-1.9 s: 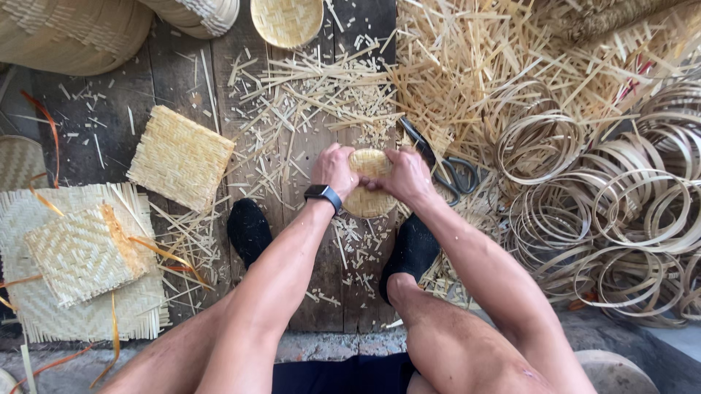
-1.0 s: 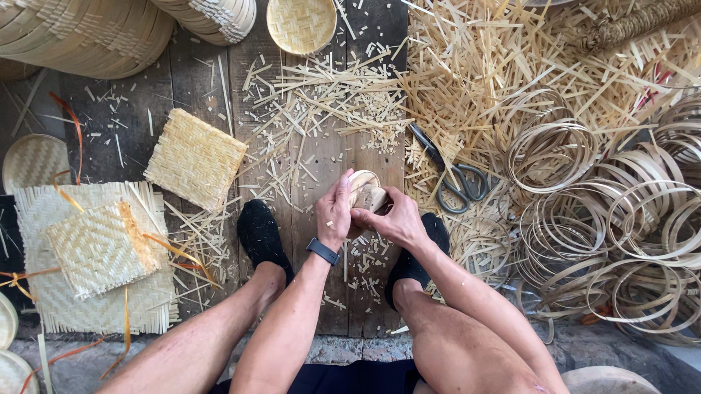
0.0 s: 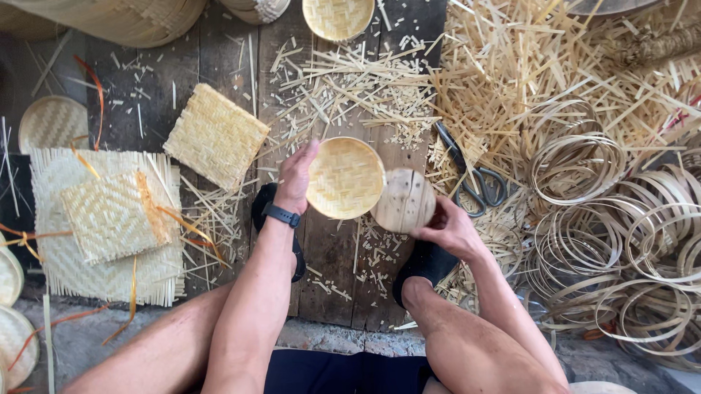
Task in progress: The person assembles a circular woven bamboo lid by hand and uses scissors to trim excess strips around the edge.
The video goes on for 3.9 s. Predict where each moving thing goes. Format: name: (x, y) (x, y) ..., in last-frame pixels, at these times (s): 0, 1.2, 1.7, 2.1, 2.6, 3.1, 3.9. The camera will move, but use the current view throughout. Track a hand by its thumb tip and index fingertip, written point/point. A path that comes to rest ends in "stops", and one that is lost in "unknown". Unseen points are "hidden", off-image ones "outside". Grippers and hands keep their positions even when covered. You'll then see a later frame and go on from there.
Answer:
round woven bamboo lid: (345, 177) (387, 185) (394, 141) outside outside (353, 4) (353, 4)
round wooden mold: (403, 201) (388, 185) stops
woven bamboo mat piece: (217, 136) (217, 136) (217, 136) (217, 136) (217, 136) (217, 136) (202, 92)
left hand: (311, 145)/(322, 149) (356, 187)/(348, 182) (376, 180)/(384, 170) (322, 9)/(336, 9) (334, 26)/(346, 27) (310, 77)/(295, 26) (195, 103)/(191, 92)
right hand: (415, 233)/(425, 201) (413, 199)/(419, 196) (427, 204)/(425, 212) (419, 216)/(422, 214) (420, 226)/(421, 220) stops

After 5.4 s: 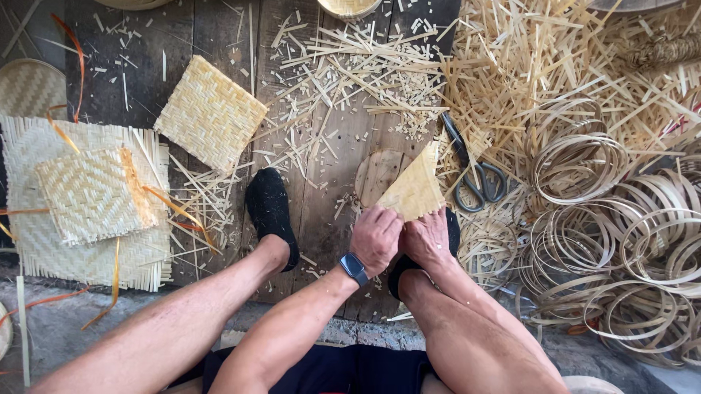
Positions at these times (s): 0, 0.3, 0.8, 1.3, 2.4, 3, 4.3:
woven bamboo mat piece: (416, 188) (397, 179) (390, 181) stops
thin bamboo ring: hidden hidden hidden (502, 238) (592, 264) (460, 242) (442, 222)
left hand: (398, 226)/(398, 222) (364, 189)/(359, 192) (362, 185)/(351, 178) (364, 181)/(336, 155) (516, 245)/(528, 243) (454, 201)/(460, 197) (392, 167)/(403, 186)
right hand: (396, 222)/(397, 200) (389, 221)/(391, 196) (443, 217)/(453, 198) (542, 224)/(539, 225) (683, 271)/(691, 256) (498, 211)/(496, 203) (516, 209)/(484, 209)

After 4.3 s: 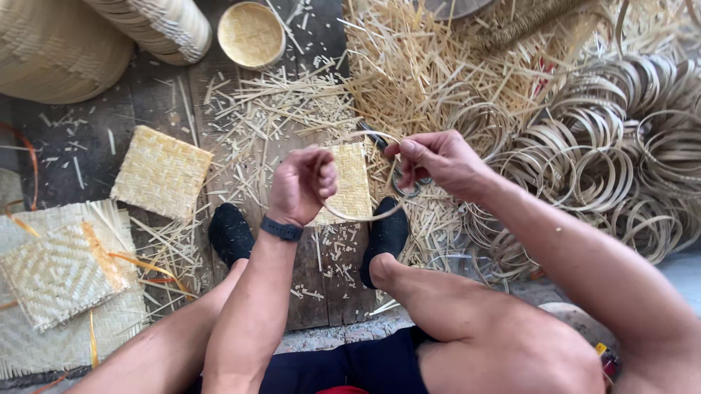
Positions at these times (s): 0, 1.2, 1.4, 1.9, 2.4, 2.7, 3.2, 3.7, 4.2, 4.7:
woven bamboo mat piece: (342, 184) (342, 184) (342, 184) (342, 184) (342, 184) (342, 184) (342, 184) (342, 184) (339, 175) (333, 168)
thin bamboo ring: (361, 175) (329, 183) (328, 170) (328, 177) (327, 178) (328, 180) (330, 181) (331, 186) (336, 181) (334, 174)
left hand: (311, 146)/(325, 158) (294, 145)/(293, 166) (290, 142)/(294, 157) (299, 176)/(295, 173) (299, 179)/(294, 175) (301, 182)/(294, 177) (301, 183)/(295, 178) (302, 187)/(295, 183) (328, 155)/(332, 147) (326, 140)/(324, 145)
right hand: (404, 143)/(388, 156) (353, 141)/(372, 165) (353, 145)/(356, 157) (357, 169)/(358, 158) (357, 170)/(360, 163) (357, 170)/(359, 163) (355, 172)/(359, 165) (355, 173)/(357, 169) (334, 206)/(337, 222) (351, 157)/(359, 156)

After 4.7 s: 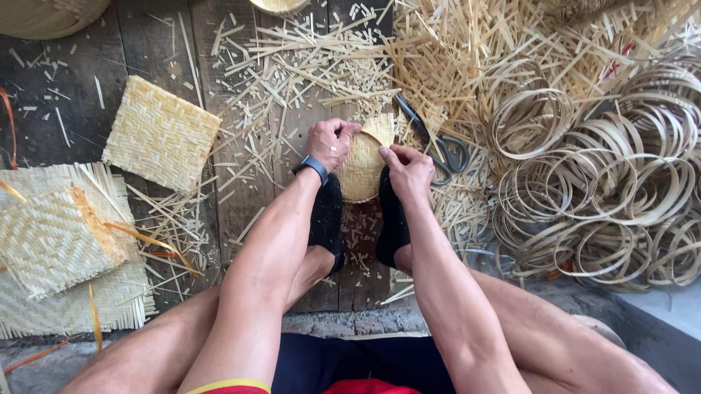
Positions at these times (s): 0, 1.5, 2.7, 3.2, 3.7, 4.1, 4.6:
round wooden mold: hidden hidden hidden hidden (370, 128) (356, 143) (374, 126)
woven bamboo mat piece: (361, 162) (355, 167) (358, 166) (358, 170) (378, 128) (373, 135) (397, 109)
thin bamboo ring: (360, 166) (355, 169) (351, 165) (350, 167) (364, 128) (355, 142) (374, 122)
large dark metal scissors: (432, 141) (432, 141) (432, 141) (432, 141) (432, 141) (432, 126) (432, 147)
left hand: (357, 126)/(353, 130) (355, 128)/(343, 130) (344, 180)/(354, 131) (346, 187)/(353, 130) (348, 159)/(349, 148) (361, 165)/(349, 132) (387, 148)/(377, 103)
right hand: (384, 152)/(393, 150) (386, 143)/(390, 140) (370, 195)/(364, 197) (366, 190)/(359, 190) (693, 103)/(678, 118) (451, 164)/(459, 146) (439, 178)/(446, 166)

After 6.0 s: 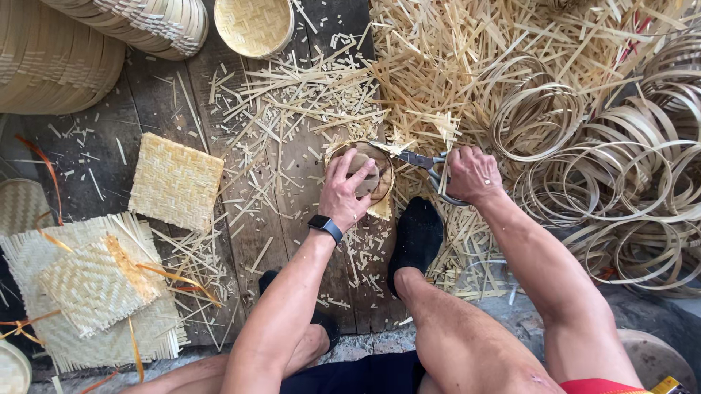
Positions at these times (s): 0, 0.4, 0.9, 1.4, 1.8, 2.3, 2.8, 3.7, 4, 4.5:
woven bamboo mat piece: (365, 167) (357, 165) (358, 163) (355, 167) (349, 168) (353, 167) (351, 166) (357, 175) (359, 176) (363, 183)
large dark metal scissors: (425, 163) (424, 163) (422, 159) (417, 159) (415, 161) (419, 158) (414, 159) (417, 157) (423, 154) (444, 146)
left hand: (366, 196)/(374, 161) (377, 189)/(352, 154) (381, 188)/(366, 157) (368, 197)/(376, 170) (374, 192)/(351, 156) (374, 194)/(367, 163) (376, 191)/(357, 157) (369, 200)/(374, 171) (362, 200)/(375, 178) (367, 154)/(359, 148)
right hand: (440, 174)/(459, 155) (438, 174)/(457, 154) (430, 171)/(452, 154) (428, 171)/(455, 150) (429, 171)/(450, 155) (429, 175)/(454, 151) (424, 174)/(449, 155) (430, 169)/(451, 152) (443, 168)/(459, 162) (398, 176)/(405, 166)

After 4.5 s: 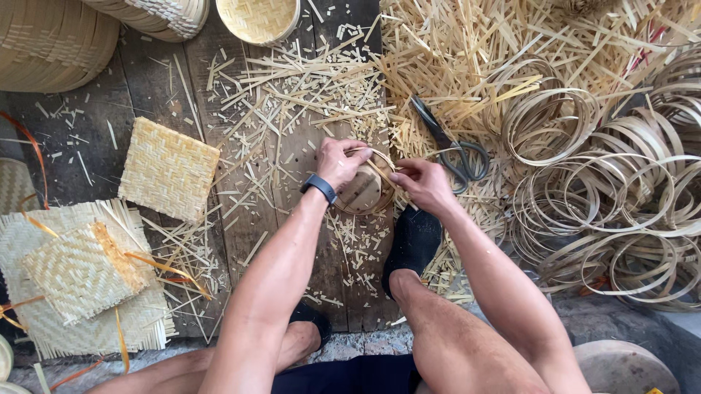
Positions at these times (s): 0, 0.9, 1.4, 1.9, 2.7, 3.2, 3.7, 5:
round wooden mold: (360, 186) (361, 186) (354, 177) (346, 181) (380, 179) (339, 206) (339, 206) hidden
woven bamboo mat piece: (363, 182) (362, 184) (359, 178) (352, 177) (313, 170) (337, 173) (369, 175) (360, 191)
thin bamboo ring: (363, 182) (362, 184) (359, 178) (352, 177) (313, 170) (337, 173) (369, 175) (360, 191)
left hand: (368, 153)/(360, 146) (338, 177)/(331, 171) (335, 190)/(339, 183) (331, 193)/(333, 183) (270, 143)/(284, 167) (301, 163)/(317, 153) (363, 192)/(355, 166) (330, 166)/(336, 166)
right hand: (398, 176)/(406, 167) (395, 179)/(399, 175) (388, 188)/(388, 190) (378, 183)/(392, 179) (379, 194)/(409, 162) (372, 175)/(377, 165) (384, 167)/(386, 170) (392, 178)/(395, 179)

